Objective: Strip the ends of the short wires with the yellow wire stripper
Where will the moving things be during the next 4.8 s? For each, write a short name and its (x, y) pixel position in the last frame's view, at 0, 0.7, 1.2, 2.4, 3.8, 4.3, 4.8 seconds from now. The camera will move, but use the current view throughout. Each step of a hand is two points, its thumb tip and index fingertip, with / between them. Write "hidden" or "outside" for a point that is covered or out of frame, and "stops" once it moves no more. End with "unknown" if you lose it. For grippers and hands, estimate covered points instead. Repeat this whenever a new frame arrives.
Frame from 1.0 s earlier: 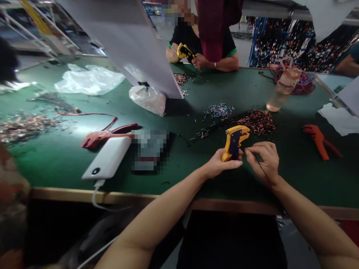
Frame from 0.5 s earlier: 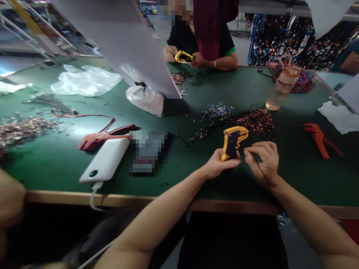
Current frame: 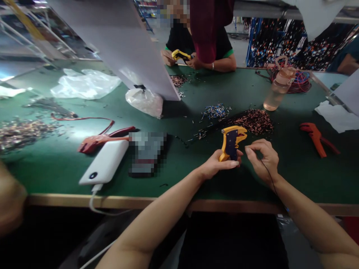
yellow and navy wire stripper: (231, 145) (232, 145) (230, 145) (234, 150) (225, 137) stops
short black wire with blue tip: (270, 175) (263, 178) (260, 179) (281, 167) (275, 154) (272, 155) (275, 160)
left hand: (240, 165)/(242, 156) (242, 165)/(240, 161) (241, 158)/(231, 164) (243, 169)/(238, 169) (235, 151)/(239, 143) (234, 152)/(239, 146) (236, 154)/(241, 146)

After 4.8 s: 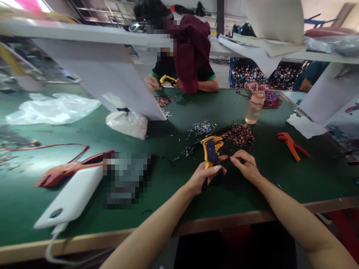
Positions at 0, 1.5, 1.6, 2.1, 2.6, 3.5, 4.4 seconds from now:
yellow and navy wire stripper: (211, 153) (218, 160) (217, 160) (215, 159) (219, 164) (213, 158) (211, 157)
short black wire with blue tip: (256, 168) (254, 179) (255, 179) (261, 164) (258, 161) stops
left hand: (220, 167)/(226, 158) (229, 174)/(223, 176) (228, 174)/(222, 175) (222, 177)/(227, 168) (225, 183)/(231, 175) (222, 172)/(223, 169) (219, 173)/(226, 162)
right hand: (231, 158)/(230, 161) (227, 162)/(226, 168) (227, 162)/(226, 168) (238, 151)/(237, 157) (235, 153)/(235, 158) (239, 148)/(239, 152) (233, 155)/(233, 159)

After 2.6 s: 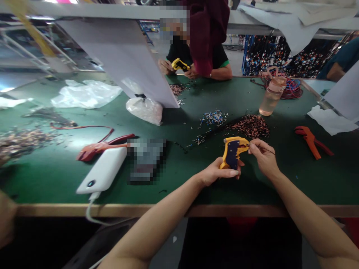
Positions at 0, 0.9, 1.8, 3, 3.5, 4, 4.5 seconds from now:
yellow and navy wire stripper: (232, 155) (226, 147) (224, 146) (230, 150) (227, 147) (220, 141) (223, 143)
short black wire with blue tip: (276, 155) (279, 154) (277, 154) (271, 148) (266, 137) (270, 148) (274, 154)
left hand: (239, 174)/(243, 166) (236, 163)/(236, 159) (233, 163)/(239, 153) (237, 167)/(240, 163) (236, 160)/(232, 161) (228, 154)/(234, 146) (233, 158)/(238, 149)
right hand: (250, 145)/(250, 150) (255, 140)/(253, 144) (248, 146)/(247, 151) (246, 140)/(247, 148) (242, 137)/(242, 144) (240, 145)/(241, 149) (241, 145)/(240, 149)

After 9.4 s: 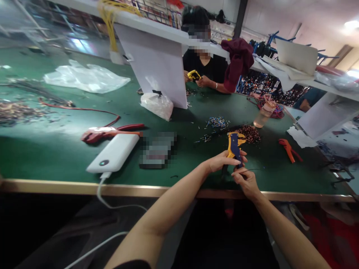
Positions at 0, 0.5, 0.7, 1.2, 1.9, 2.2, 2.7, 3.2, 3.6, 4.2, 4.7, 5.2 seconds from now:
yellow and navy wire stripper: (235, 147) (228, 142) (226, 140) (214, 133) (216, 136) (212, 133) (226, 144) (229, 145) (232, 146) (251, 137) (248, 139) (246, 141)
short black wire with blue tip: (252, 170) (250, 161) (248, 161) hidden hidden hidden (248, 156) (234, 150) (223, 145) (207, 137) (217, 138) (214, 138)
left hand: (240, 165)/(246, 156) (238, 155)/(241, 148) (236, 151)/(238, 145) (225, 142)/(228, 133) (225, 145)/(226, 143) (220, 140)/(222, 138) (236, 153)/(238, 150) (236, 154)/(239, 149) (240, 159)/(239, 146) (223, 135)/(219, 133) (232, 143)/(227, 143) (230, 141)/(223, 143)
right hand: (233, 174)/(230, 178) (229, 166)/(228, 171) (229, 164)/(228, 169) (245, 150)/(246, 161) (236, 151)/(236, 161) (244, 143)/(239, 153) (238, 161)/(224, 158) (236, 160)/(224, 156) (226, 164)/(226, 147) (243, 145)/(239, 141) (241, 146)/(235, 144) (239, 149)/(232, 146)

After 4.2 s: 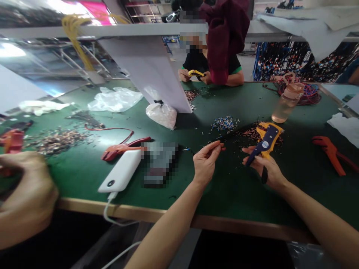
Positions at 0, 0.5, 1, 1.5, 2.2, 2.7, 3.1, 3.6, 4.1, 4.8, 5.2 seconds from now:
yellow and navy wire stripper: (266, 144) (262, 147) (259, 150) (249, 156) (247, 161) (247, 161) (253, 155) (245, 159) (246, 157) (247, 155) (249, 155)
short black wire with blue tip: (202, 150) (215, 152) (212, 150) (200, 148) (203, 148) (203, 149) (201, 148) (198, 148) (202, 152) (206, 156) (208, 156)
left hand: (223, 146)/(220, 142) (235, 158)/(230, 156) (234, 154)/(226, 155) (217, 144)/(212, 144) (220, 147)/(215, 147) (221, 148)/(215, 147) (218, 144)/(211, 145) (217, 143)/(210, 145) (221, 147)/(215, 149) (234, 154)/(228, 156) (235, 156)/(229, 157)
right hand: (254, 157)/(249, 149) (250, 160)/(244, 154) (247, 165)/(240, 157) (248, 174)/(235, 169) (245, 180)/(237, 178) (243, 179)/(242, 183) (249, 171)/(241, 171) (239, 177)/(235, 171) (238, 174)/(237, 167) (237, 170)/(237, 164) (239, 166)/(241, 170)

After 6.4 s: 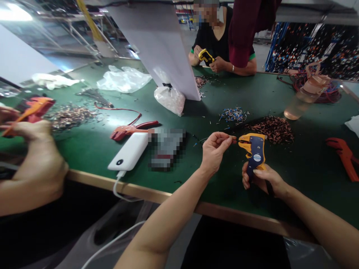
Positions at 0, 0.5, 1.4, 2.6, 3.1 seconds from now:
short black wire with blue tip: (214, 138) (214, 139) (213, 139) (215, 146) (217, 147)
left hand: (234, 138)/(227, 138) (235, 140)/(228, 139) (231, 140)/(228, 140) (243, 148)/(240, 148) (246, 151)/(243, 151)
right hand: (254, 172)/(244, 171) (251, 173)/(248, 176) (245, 168)/(243, 163) (245, 165)/(245, 159) (248, 161)/(252, 170)

